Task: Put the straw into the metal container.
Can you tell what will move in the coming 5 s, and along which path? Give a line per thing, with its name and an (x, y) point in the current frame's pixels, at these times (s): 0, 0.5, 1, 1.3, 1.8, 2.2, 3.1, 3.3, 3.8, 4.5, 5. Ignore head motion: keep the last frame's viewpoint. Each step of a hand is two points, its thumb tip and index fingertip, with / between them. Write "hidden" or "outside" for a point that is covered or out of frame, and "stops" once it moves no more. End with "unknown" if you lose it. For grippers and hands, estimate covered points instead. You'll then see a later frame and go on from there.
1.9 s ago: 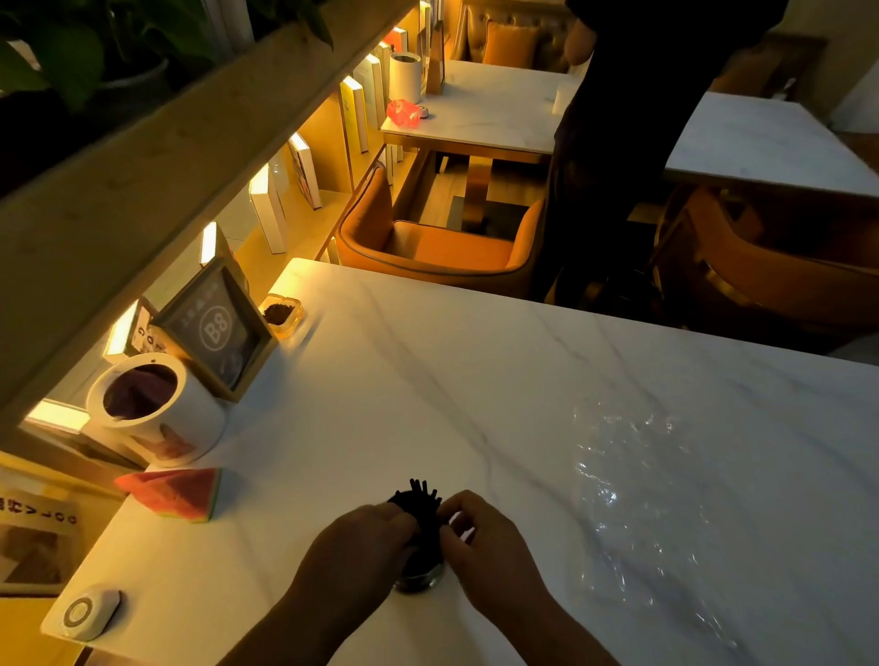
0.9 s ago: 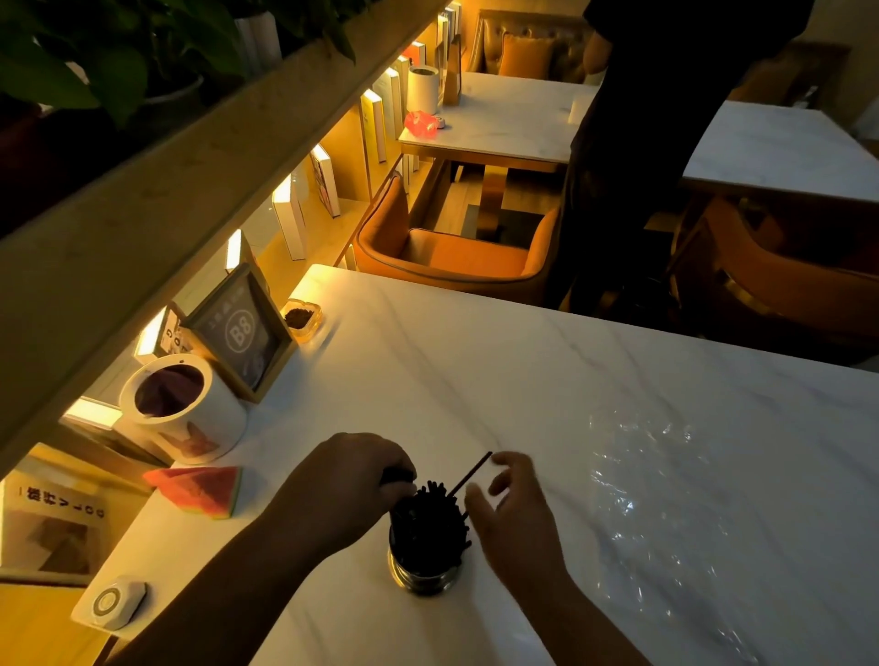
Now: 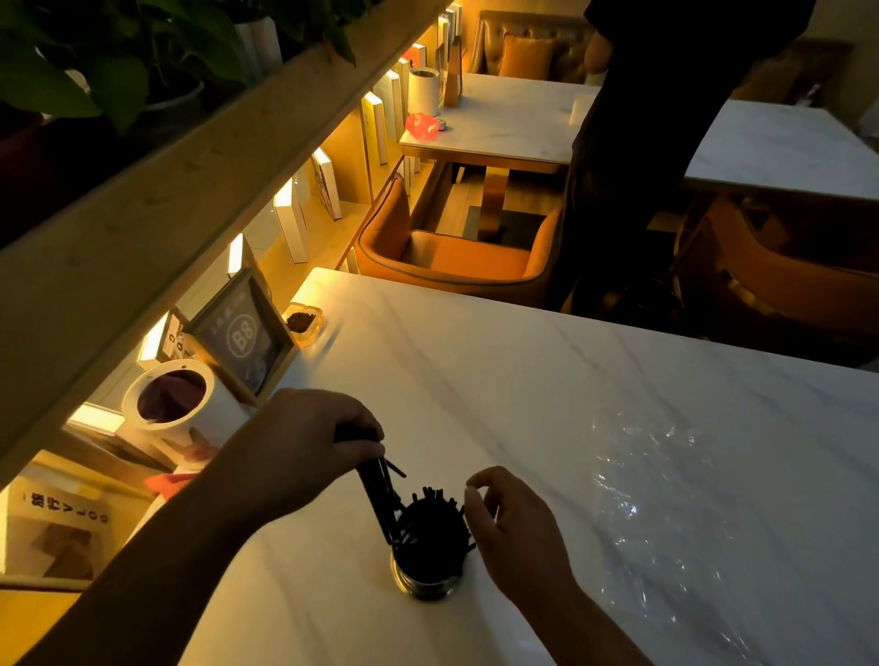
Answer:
bunch of black straws: (378, 483) (433, 409) (482, 468) (489, 486) (430, 529) (436, 531) (459, 522) (480, 512) (515, 474) (526, 475) (527, 513)
single black straw: hidden hidden (436, 455) (463, 430) (463, 430) (463, 430) (463, 430) (463, 430) (463, 430) (516, 354) (597, 420)
left hand: (377, 442)/(382, 432) (365, 394)/(370, 386) (420, 490)/(424, 484) (416, 523)/(423, 519) (416, 535)/(414, 518) (414, 524)/(412, 515) (432, 552)/(434, 553) (460, 547)/(462, 553) (443, 403)/(435, 406) (450, 398)/(453, 396) (514, 491)/(509, 479)
right hand: (470, 489)/(470, 489) (432, 452)/(421, 438) (480, 437)/(467, 453) (471, 465)/(469, 484) (443, 518)/(452, 481) (494, 518)/(495, 492) (460, 597)/(454, 567) (473, 569)/(463, 534) (522, 518)/(511, 505) (541, 554)/(525, 534) (542, 562)/(533, 556)

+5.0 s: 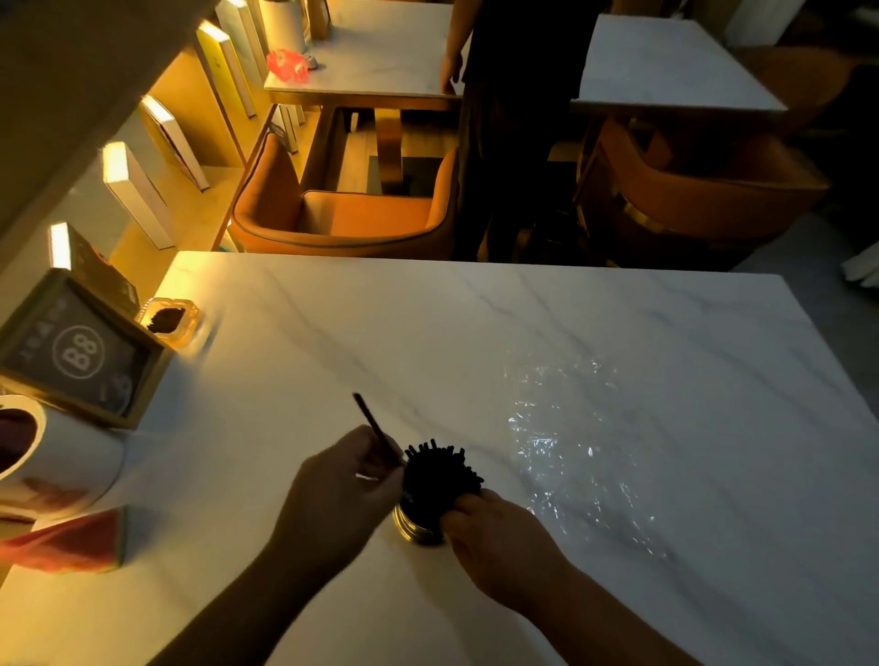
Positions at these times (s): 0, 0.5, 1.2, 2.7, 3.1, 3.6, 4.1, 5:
bunch of black straws: (437, 482) (442, 489) (434, 482) (384, 386) (464, 421) (468, 460) (439, 490) (454, 474)
left hand: (403, 473)/(398, 460) (426, 489)/(423, 462) (433, 484)/(424, 432) (313, 374)/(315, 366) (391, 439)/(395, 440) (406, 459)/(404, 453) (436, 458)/(425, 425) (615, 445)/(589, 379)
right hand: (454, 528)/(447, 523) (474, 521)/(469, 492) (453, 481)/(449, 446) (478, 465)/(473, 452) (451, 400)/(443, 391) (453, 437)/(449, 456) (450, 460)/(462, 419) (676, 460)/(697, 422)

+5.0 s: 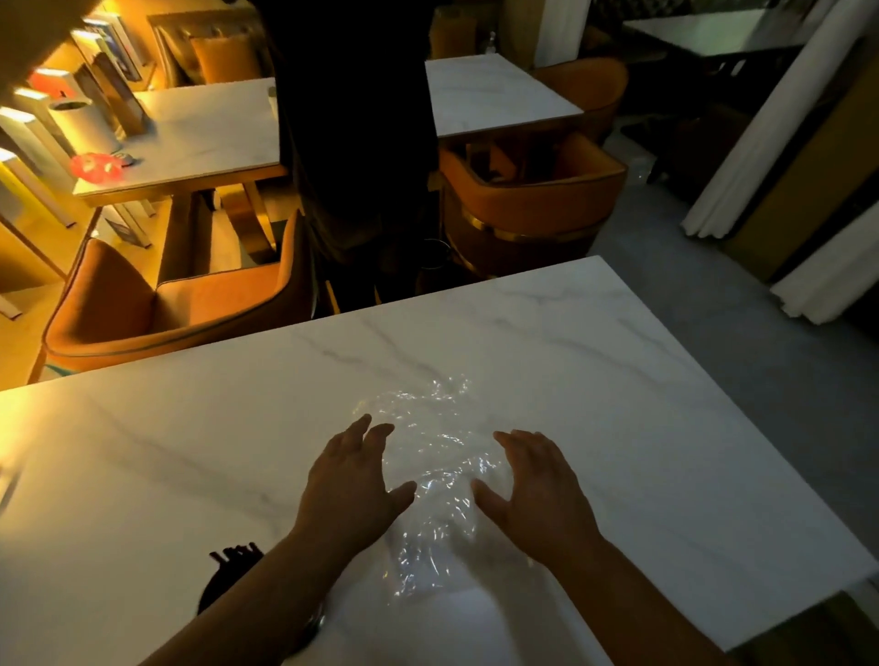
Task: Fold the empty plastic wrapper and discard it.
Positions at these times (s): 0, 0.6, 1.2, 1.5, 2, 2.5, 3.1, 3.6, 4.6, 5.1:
clear plastic wrapper: (439, 483) (444, 480) (452, 485) (485, 472) (521, 483) (474, 548) outside outside outside outside
left hand: (417, 483)/(388, 421) (415, 489)/(371, 462) (394, 494)/(393, 502) (418, 471)/(402, 486) (452, 436)/(458, 440) (386, 477)/(375, 400) outside/(470, 630) outside outside outside
right hand: (476, 478)/(500, 429) (491, 471)/(508, 438) (507, 464)/(504, 476) (533, 448)/(526, 454) (596, 438)/(596, 443) (635, 535)/(619, 531) outside unknown

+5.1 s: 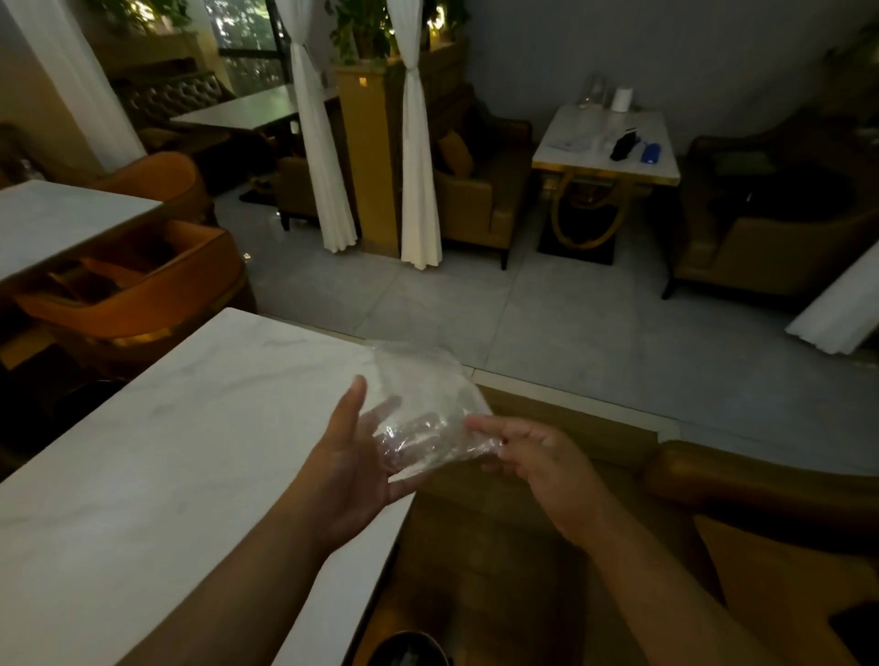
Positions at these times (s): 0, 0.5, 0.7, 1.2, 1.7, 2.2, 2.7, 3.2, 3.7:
clear plastic wrapper: (429, 409) (405, 494) (413, 502) (413, 548) (431, 615) (458, 633) (410, 662) hidden hidden
left hand: (369, 384)/(412, 399) (377, 481)/(377, 496) (377, 490)/(381, 514) (374, 516)/(387, 524) (417, 594)/(429, 544) (353, 587)/(344, 559) (351, 588)/(349, 560) unknown
right hand: (500, 442)/(465, 427) (474, 472)/(452, 480) (449, 485)/(434, 479) (456, 514)/(431, 518) (427, 608)/(425, 580) (466, 625)/(469, 632) (422, 662)/(428, 647) unknown

